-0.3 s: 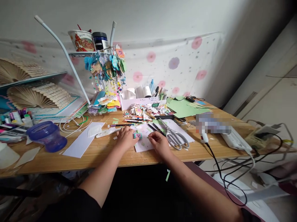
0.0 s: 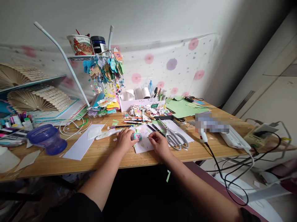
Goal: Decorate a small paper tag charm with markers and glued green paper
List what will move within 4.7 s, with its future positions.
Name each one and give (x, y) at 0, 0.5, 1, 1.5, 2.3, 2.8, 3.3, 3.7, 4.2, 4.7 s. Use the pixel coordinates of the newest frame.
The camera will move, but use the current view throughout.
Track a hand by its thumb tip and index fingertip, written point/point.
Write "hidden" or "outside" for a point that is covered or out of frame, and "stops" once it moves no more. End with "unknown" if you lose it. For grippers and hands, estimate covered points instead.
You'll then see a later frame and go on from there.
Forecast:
small teal and pink paper tag charm: (137, 136) (139, 133) (141, 133) (137, 136) (140, 144) (142, 145) (140, 143) (139, 144) (141, 140) (137, 142)
white hot glue gun: (203, 133) (203, 133) (203, 133) (203, 133) (203, 133) (203, 133) (203, 133) (203, 133) (202, 128) (190, 152)
left hand: (137, 139)/(135, 134) (139, 139)/(137, 132) (141, 137)/(138, 132) (142, 137)/(140, 136) (139, 138)/(139, 141) (142, 142)/(142, 144) (147, 148)/(143, 143) (146, 146)/(141, 142) (146, 143)/(142, 138) (144, 145)/(139, 138)
right hand: (149, 137)/(150, 138) (148, 138)/(149, 140) (149, 137)/(150, 140) (146, 143)/(146, 146) (148, 144)/(149, 142) (150, 146)/(149, 148) (149, 145)/(149, 147) (161, 140)/(160, 139) (196, 132)/(204, 132) (182, 161)/(177, 154)

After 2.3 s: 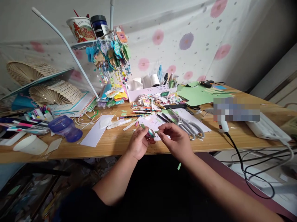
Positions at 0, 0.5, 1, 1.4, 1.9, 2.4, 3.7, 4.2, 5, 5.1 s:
small teal and pink paper tag charm: (150, 133) (152, 134) (150, 132) (149, 133) (150, 130) (147, 131) (144, 135) (141, 131) (127, 129) (127, 129)
white hot glue gun: (223, 123) (223, 123) (223, 123) (223, 123) (222, 116) (208, 142) (189, 153) (204, 142) (158, 130) (156, 130)
left hand: (148, 127)/(149, 130) (151, 132)/(151, 133) (158, 137)/(153, 132) (156, 136)/(151, 131) (157, 132)/(152, 127) (154, 134)/(149, 127) (151, 138)/(147, 136) (148, 133)/(143, 131) (127, 126)/(126, 130) (127, 127)/(127, 130)
right hand: (158, 133)/(159, 132) (160, 135)/(159, 137) (159, 135)/(160, 136) (173, 129)/(172, 128) (213, 121)/(224, 121) (198, 151)/(191, 144) (178, 163)/(177, 158) (192, 152)/(183, 148) (155, 138)/(159, 141) (154, 138)/(158, 142)

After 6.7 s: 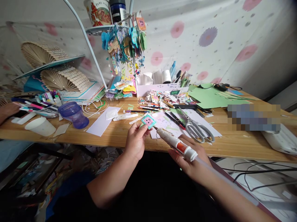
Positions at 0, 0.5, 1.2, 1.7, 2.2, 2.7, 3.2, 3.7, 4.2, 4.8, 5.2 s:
small teal and pink paper tag charm: (148, 121) (150, 122) (148, 123) (153, 123) (157, 125) (157, 126) (147, 122) (154, 125) (155, 125) (148, 120) (148, 121)
white hot glue gun: (177, 144) (183, 138) (184, 140) (186, 126) (184, 125) (187, 126) (190, 142) (184, 123) (185, 124) (180, 146) (179, 145)
left hand: (150, 125)/(145, 126) (151, 125)/(147, 125) (149, 125)/(144, 127) (154, 125)/(149, 128) (156, 128)/(151, 133) (158, 128)/(153, 132) (149, 124)/(143, 128) (154, 127)/(149, 132) (155, 127)/(149, 131) (149, 123)/(142, 126) (150, 124)/(144, 126)
right hand: (171, 148)/(178, 155) (173, 146)/(176, 148) (175, 149)/(175, 146) (168, 131)/(172, 128) (165, 128)/(170, 127) (166, 129)/(171, 127) (176, 146)/(172, 142) (165, 128)/(169, 124) (166, 128)/(170, 125) (171, 148)/(173, 152) (171, 148)/(175, 154)

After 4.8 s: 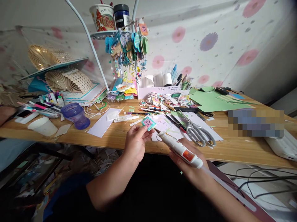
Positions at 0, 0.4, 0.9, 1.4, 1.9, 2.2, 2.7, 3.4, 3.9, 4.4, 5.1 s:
small teal and pink paper tag charm: (148, 123) (148, 124) (149, 125) (153, 129) (161, 136) (140, 127) (145, 134) (149, 132) (156, 132) (156, 134) (156, 138)
white hot glue gun: (180, 149) (179, 148) (179, 149) (197, 141) (186, 131) (186, 129) (172, 128) (187, 134) (190, 150) (188, 153) (197, 154)
left hand: (149, 126)/(143, 129) (150, 126)/(145, 128) (154, 128)/(147, 126) (156, 133)/(144, 128) (160, 133)/(156, 132) (142, 124)/(138, 124) (146, 130)/(143, 131) (148, 129)/(145, 130) (154, 130)/(150, 129) (154, 131)/(150, 129) (160, 137)/(153, 132)
right hand: (171, 151)/(173, 155) (171, 151)/(175, 157) (171, 152)/(178, 159) (180, 145)/(180, 141) (166, 136)/(172, 134) (176, 135)/(176, 136) (170, 136)/(171, 135) (180, 141)/(180, 141) (183, 154)/(187, 156) (182, 156)/(185, 157) (188, 159)/(194, 163)

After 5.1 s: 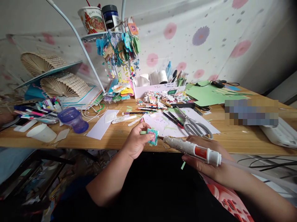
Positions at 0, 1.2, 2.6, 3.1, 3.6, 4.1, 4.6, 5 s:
small teal and pink paper tag charm: (152, 136) (156, 138) (142, 134) (142, 133) (147, 133) stops
white hot glue gun: (193, 149) (182, 129) (169, 126) (177, 127) (181, 141) (184, 141) (184, 141) (208, 138)
left hand: (156, 135)/(149, 130) (160, 137)/(153, 133) (143, 129)/(139, 130) (144, 131)/(140, 130) (148, 131)/(145, 132) (149, 132)/(145, 131) (153, 136)/(146, 131) (153, 136)/(145, 131)
right hand: (184, 155)/(189, 158) (165, 135)/(171, 135) (169, 134)/(166, 132) (173, 136)/(169, 131) (176, 149)/(184, 152) (177, 150)/(184, 152) (176, 151)/(179, 152) (190, 149)/(186, 143)

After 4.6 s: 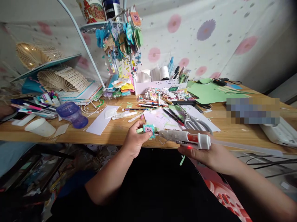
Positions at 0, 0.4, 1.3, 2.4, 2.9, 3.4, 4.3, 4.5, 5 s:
white hot glue gun: (186, 138) (210, 135) (192, 137) (191, 149) (201, 147) (197, 148) (213, 137) (198, 130) (184, 125)
left hand: (154, 132)/(147, 127) (154, 132)/(146, 127) (149, 128)/(144, 124) (149, 135)/(145, 130) (146, 130)/(144, 124) (148, 131)/(144, 126) (154, 131)/(147, 125) (157, 132)/(151, 125) (159, 132)/(154, 128)
right hand: (177, 147)/(180, 148) (191, 146)/(187, 140) (184, 152)/(182, 149) (188, 154)/(190, 157) (188, 151)/(190, 152) (185, 153)/(180, 149) (190, 145)/(184, 137) (179, 137)/(178, 131) (165, 131)/(167, 135)

